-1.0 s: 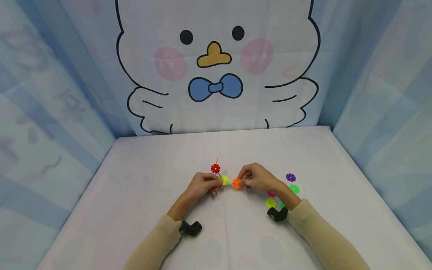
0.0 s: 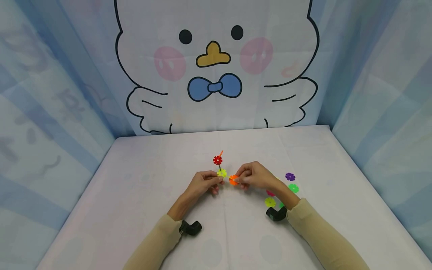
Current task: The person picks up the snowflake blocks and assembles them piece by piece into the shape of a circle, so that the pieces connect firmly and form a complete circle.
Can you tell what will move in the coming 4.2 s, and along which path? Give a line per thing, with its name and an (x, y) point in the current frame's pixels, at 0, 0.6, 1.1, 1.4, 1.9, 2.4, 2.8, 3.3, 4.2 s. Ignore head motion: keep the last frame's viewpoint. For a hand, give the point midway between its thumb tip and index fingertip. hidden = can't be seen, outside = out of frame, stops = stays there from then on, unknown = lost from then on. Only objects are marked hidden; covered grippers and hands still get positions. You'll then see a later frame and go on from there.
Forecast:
purple snowflake block: (290, 177) (290, 177) (290, 177) (290, 177) (290, 177) (289, 176) (289, 176) (284, 172) (241, 176)
right hand: (237, 179) (234, 181) (235, 181) (248, 174) (276, 168) (290, 176) (289, 175) (287, 173) (246, 178)

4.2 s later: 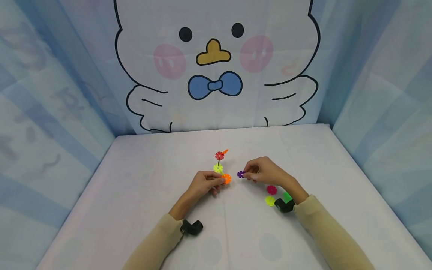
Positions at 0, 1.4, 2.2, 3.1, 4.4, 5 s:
purple snowflake block: (241, 175) (232, 179) stops
right hand: (246, 177) (236, 182) (234, 181) (233, 180) (234, 180) (262, 172)

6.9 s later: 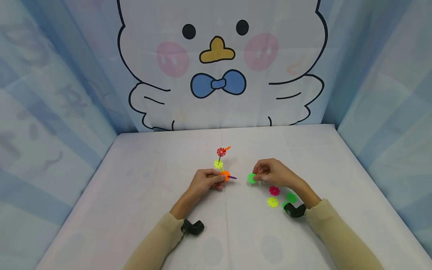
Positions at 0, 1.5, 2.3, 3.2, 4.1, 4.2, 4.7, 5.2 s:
green snowflake block: (252, 178) (239, 181) (239, 181) (233, 180) stops
right hand: (255, 177) (242, 179) (241, 180) (239, 178) (253, 177) (260, 176) (278, 181) (279, 179)

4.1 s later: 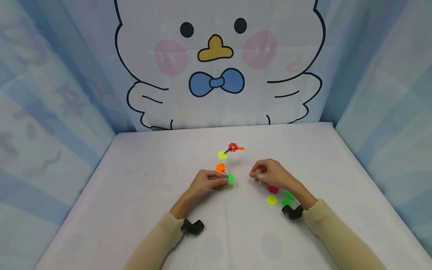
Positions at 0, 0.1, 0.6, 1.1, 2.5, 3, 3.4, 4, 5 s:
yellow snowflake block: hidden hidden (278, 178) (277, 177) (239, 178) (238, 178) stops
right hand: (252, 175) (259, 175) (277, 179) (278, 177) (243, 179) (241, 179) (240, 180) stops

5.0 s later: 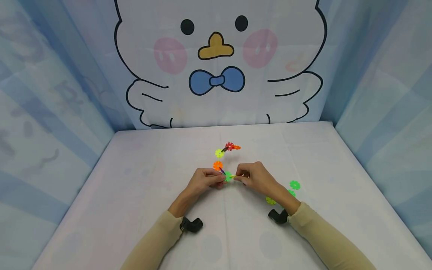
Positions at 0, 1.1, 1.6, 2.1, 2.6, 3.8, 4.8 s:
pink snowflake block: (273, 188) (273, 188) (272, 187) (272, 185) (273, 185) (247, 176) (242, 177)
right hand: (237, 179) (262, 178) (274, 188) (274, 184) (275, 183) (250, 175) (246, 175)

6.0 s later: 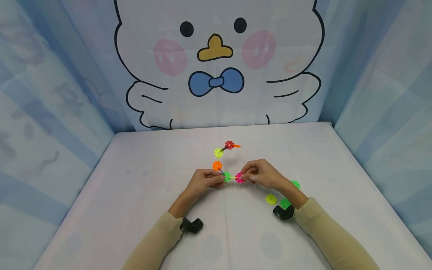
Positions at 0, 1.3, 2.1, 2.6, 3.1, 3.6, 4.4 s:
multicolored snowflake block chain: (219, 154) (232, 148) stops
orange snowflake block: (217, 166) (224, 156) stops
purple snowflake block: (222, 173) (224, 163) stops
yellow snowflake block: (271, 200) (271, 200) (271, 200) (271, 200) (271, 199) (271, 198) (260, 186)
left hand: (225, 178) (233, 181) stops
right hand: (243, 177) (240, 179) (241, 181) (261, 187) (273, 200) (273, 199) (262, 188)

